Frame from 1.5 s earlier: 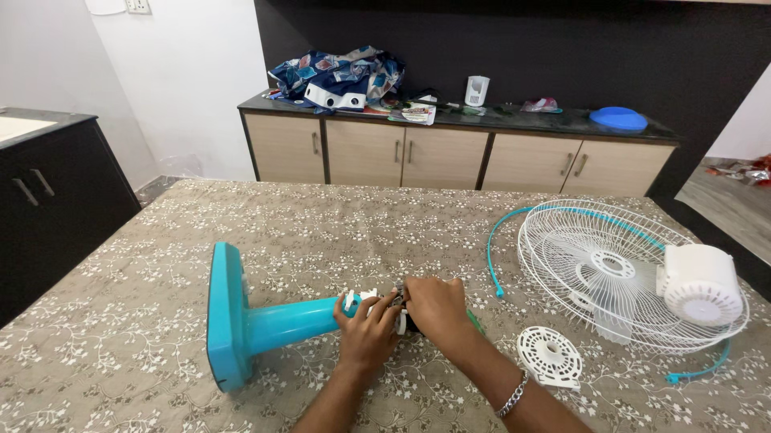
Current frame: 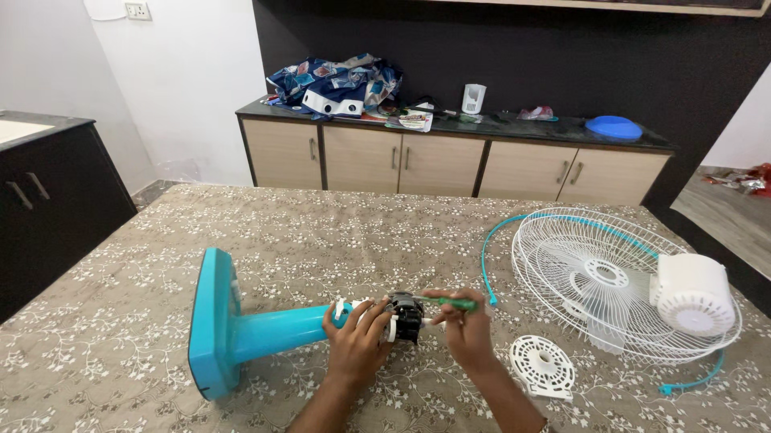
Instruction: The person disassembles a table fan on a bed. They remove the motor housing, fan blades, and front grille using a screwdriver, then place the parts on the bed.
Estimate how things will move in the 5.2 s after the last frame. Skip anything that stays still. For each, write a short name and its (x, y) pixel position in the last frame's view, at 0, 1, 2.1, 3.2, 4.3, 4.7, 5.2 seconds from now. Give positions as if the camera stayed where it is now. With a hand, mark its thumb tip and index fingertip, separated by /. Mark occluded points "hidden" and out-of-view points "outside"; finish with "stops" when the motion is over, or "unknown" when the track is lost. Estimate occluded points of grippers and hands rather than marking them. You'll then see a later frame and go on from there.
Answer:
green-handled screwdriver: (446, 302) (415, 332) (419, 329) (416, 321) (406, 327) stops
right hand: (443, 303)/(447, 294) (403, 335)/(414, 320) (406, 329)/(412, 317) (413, 339)/(404, 322) (405, 352)/(397, 340) (399, 360)/(389, 351) (402, 359)/(389, 349)

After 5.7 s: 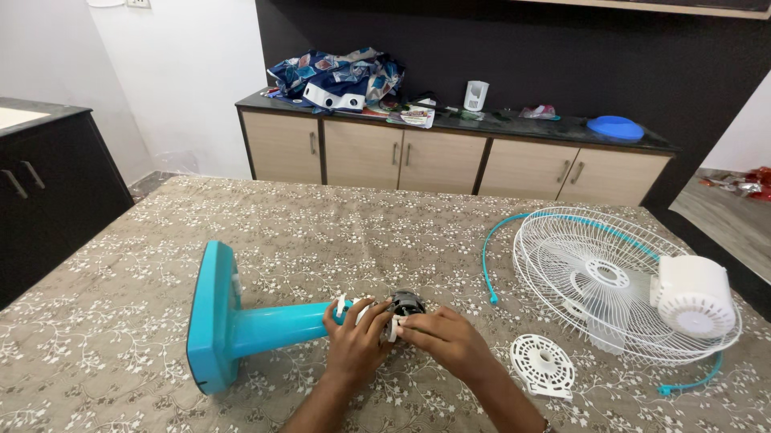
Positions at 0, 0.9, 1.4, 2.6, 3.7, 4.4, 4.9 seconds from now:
green-handled screwdriver: (407, 321) (408, 325) (412, 329) (408, 329) hidden (408, 337) (407, 331)
right hand: (413, 345)/(402, 332) (403, 349)/(398, 338) (407, 344)/(398, 334) (397, 359)/(399, 345) (405, 347)/(393, 336) (400, 359)/(387, 353) (400, 357)/(391, 347)

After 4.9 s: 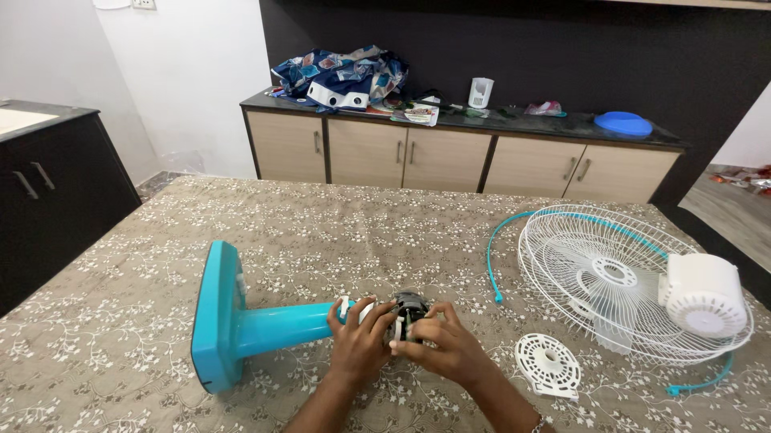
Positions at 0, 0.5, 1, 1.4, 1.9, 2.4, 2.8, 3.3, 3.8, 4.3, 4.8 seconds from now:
green-handled screwdriver: (411, 330) (415, 328) (475, 317) (485, 333) (482, 325) stops
turquoise fan stand with base: (263, 328) (263, 328) (265, 327) (263, 328) (261, 330) (259, 331) (257, 322) (253, 290) (279, 283) (277, 309) (275, 312)
grey and black fan motor: (411, 312) (409, 311) (411, 325) (408, 325) (406, 331) (402, 331) (408, 343) (412, 331) (429, 329) (430, 335) (425, 336)
left hand: (394, 342)/(393, 313) (391, 340)/(393, 314) (389, 344)/(396, 319) (393, 360)/(395, 323) (341, 316)/(327, 324) (309, 311)/(325, 319) (317, 310)/(329, 314) (321, 294)/(323, 292) (347, 307)/(337, 299) (342, 312)/(339, 310) (340, 315)/(333, 314)
right hand: (403, 356)/(394, 346) (402, 338)/(414, 321) (465, 288)/(467, 286) (471, 310)/(479, 304) (416, 307)/(411, 308) (412, 296)/(408, 304) (415, 299)/(407, 305) (423, 283)/(415, 281) (430, 285)/(423, 280) (432, 283)/(422, 282) (428, 290)/(421, 278)

